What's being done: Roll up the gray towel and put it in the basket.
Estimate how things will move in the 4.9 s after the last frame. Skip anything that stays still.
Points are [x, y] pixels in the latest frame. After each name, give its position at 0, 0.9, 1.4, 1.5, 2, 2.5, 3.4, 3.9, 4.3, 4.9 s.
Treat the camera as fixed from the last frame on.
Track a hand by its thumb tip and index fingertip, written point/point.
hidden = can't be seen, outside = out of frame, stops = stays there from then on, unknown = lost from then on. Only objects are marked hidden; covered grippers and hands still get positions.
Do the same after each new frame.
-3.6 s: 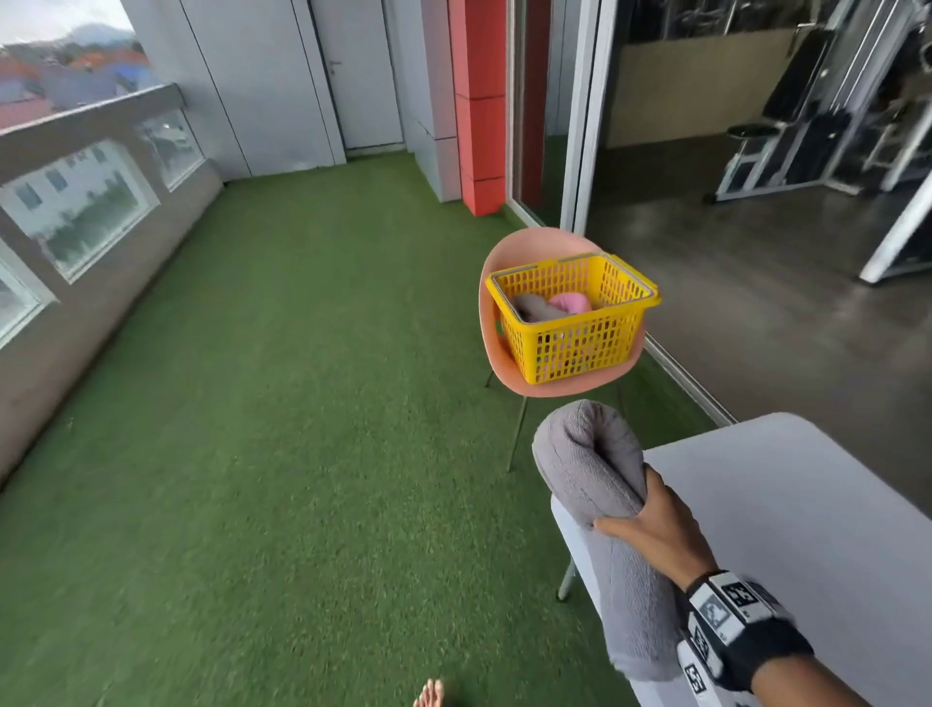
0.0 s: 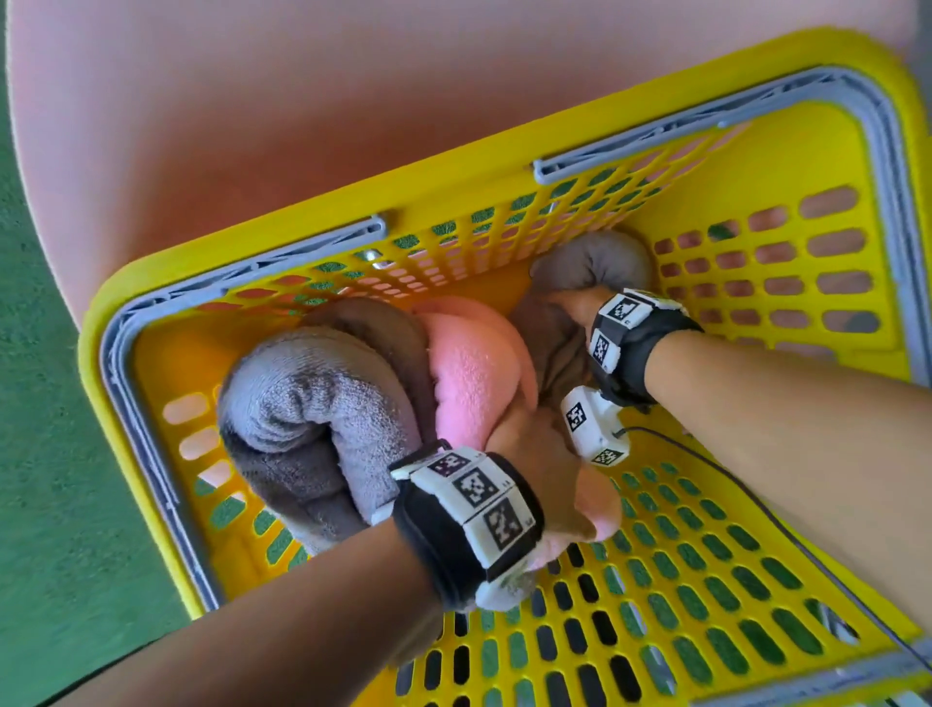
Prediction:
rolled gray towel: [575, 321] [632, 398] [622, 418] [616, 469] [616, 469] hidden hidden hidden hidden hidden
rolled blue-gray towel: [320, 430] [320, 430] [320, 430] [320, 430] [374, 452] [727, 386] [574, 358] stops
rolled gray towel: [390, 343] [390, 343] [390, 343] [390, 343] [390, 343] [390, 343] [413, 440] [759, 408] [715, 380] [715, 380]
rolled pink towel: [488, 401] [500, 418] [494, 514] outside outside outside outside outside [469, 495] [458, 484]
left hand: [588, 526]/[558, 454] [596, 480]/[580, 422] [605, 441]/[588, 421] [509, 449]/[484, 421] [384, 484]/[283, 486] [714, 459]/[584, 375] [412, 464]/[377, 453] [680, 509]/[645, 434] [449, 408]/[420, 311] [429, 410]/[412, 360]
right hand: [537, 294]/[556, 301] [584, 337]/[668, 239] [589, 370]/[584, 351] [562, 369]/[558, 353] [396, 475]/[445, 401] [789, 405]/[856, 274] [449, 465]/[464, 416] [853, 508]/[908, 416] [507, 457]/[518, 470] unknown

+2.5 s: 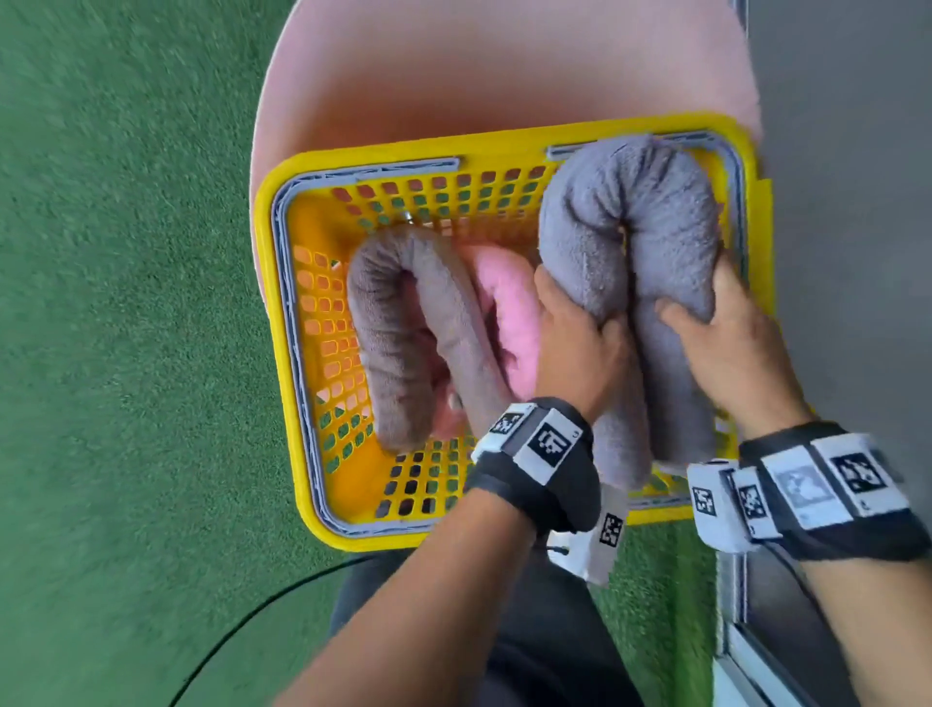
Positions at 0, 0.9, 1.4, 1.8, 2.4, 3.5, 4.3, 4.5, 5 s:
rolled blue-gray towel: [633, 299] [550, 295] stops
rolled gray towel: [425, 328] [427, 334] [653, 326] [634, 312] stops
rolled pink towel: [507, 321] [507, 321] [507, 321] [474, 324] [466, 325] [427, 319] [431, 304] [432, 309] [420, 316]
left hand: [613, 318]/[553, 275] [427, 343]/[399, 340] [595, 371]/[585, 334] [454, 326]/[447, 252] [441, 322]/[435, 285] [444, 329]/[384, 319] [430, 290]/[404, 267] [448, 332]/[385, 309] [438, 349]/[429, 345]
right hand: [659, 302]/[704, 239] [454, 344]/[469, 319] [685, 369]/[721, 323] [490, 363]/[497, 370] unknown

